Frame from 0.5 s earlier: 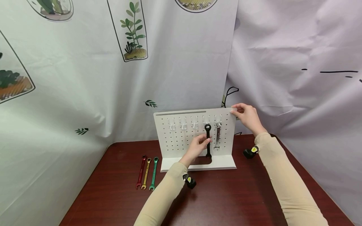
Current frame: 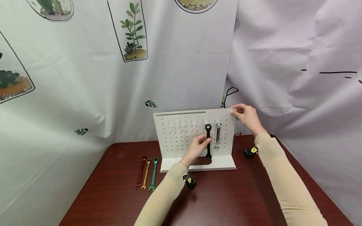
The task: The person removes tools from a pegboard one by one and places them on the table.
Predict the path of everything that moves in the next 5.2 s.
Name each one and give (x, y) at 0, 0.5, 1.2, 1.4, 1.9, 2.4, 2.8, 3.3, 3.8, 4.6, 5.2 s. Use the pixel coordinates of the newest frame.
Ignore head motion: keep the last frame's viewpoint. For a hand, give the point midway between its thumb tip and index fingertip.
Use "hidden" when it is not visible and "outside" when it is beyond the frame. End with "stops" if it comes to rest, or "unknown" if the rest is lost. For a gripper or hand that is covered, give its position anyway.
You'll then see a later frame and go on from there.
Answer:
black combination wrench: (209, 141) (209, 142) (208, 144) (205, 144) (194, 144) (179, 142) (164, 143) (148, 143) (137, 148) (131, 158) (133, 166)
left hand: (209, 140) (210, 141) (209, 143) (206, 142) (195, 142) (179, 140) (164, 140) (147, 140) (135, 144) (128, 152) (129, 160)

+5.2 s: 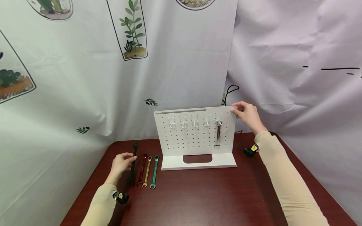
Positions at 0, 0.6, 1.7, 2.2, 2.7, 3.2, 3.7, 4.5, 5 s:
black combination wrench: (134, 164) (136, 168) (136, 172) stops
left hand: (130, 158) (132, 163) (132, 168) (132, 170) (131, 170) (131, 170) (130, 168) (149, 153) (167, 146)

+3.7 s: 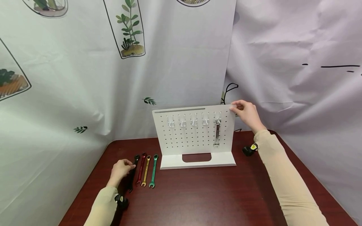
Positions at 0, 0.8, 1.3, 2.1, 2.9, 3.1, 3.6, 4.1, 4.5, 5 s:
left hand: (128, 168) (147, 153) (166, 145) (192, 137) (211, 130) (214, 130) (218, 130) (218, 136) stops

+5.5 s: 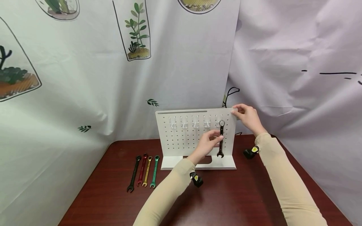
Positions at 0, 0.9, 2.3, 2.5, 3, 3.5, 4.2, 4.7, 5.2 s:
silver combination wrench: (221, 139) (209, 131) (170, 127) (161, 126) (135, 126) (125, 135) (124, 153) (125, 161) (125, 164)
left hand: (222, 135) (209, 128) (168, 122) (158, 121) (132, 122) (121, 130) (122, 148) (122, 156) (122, 159)

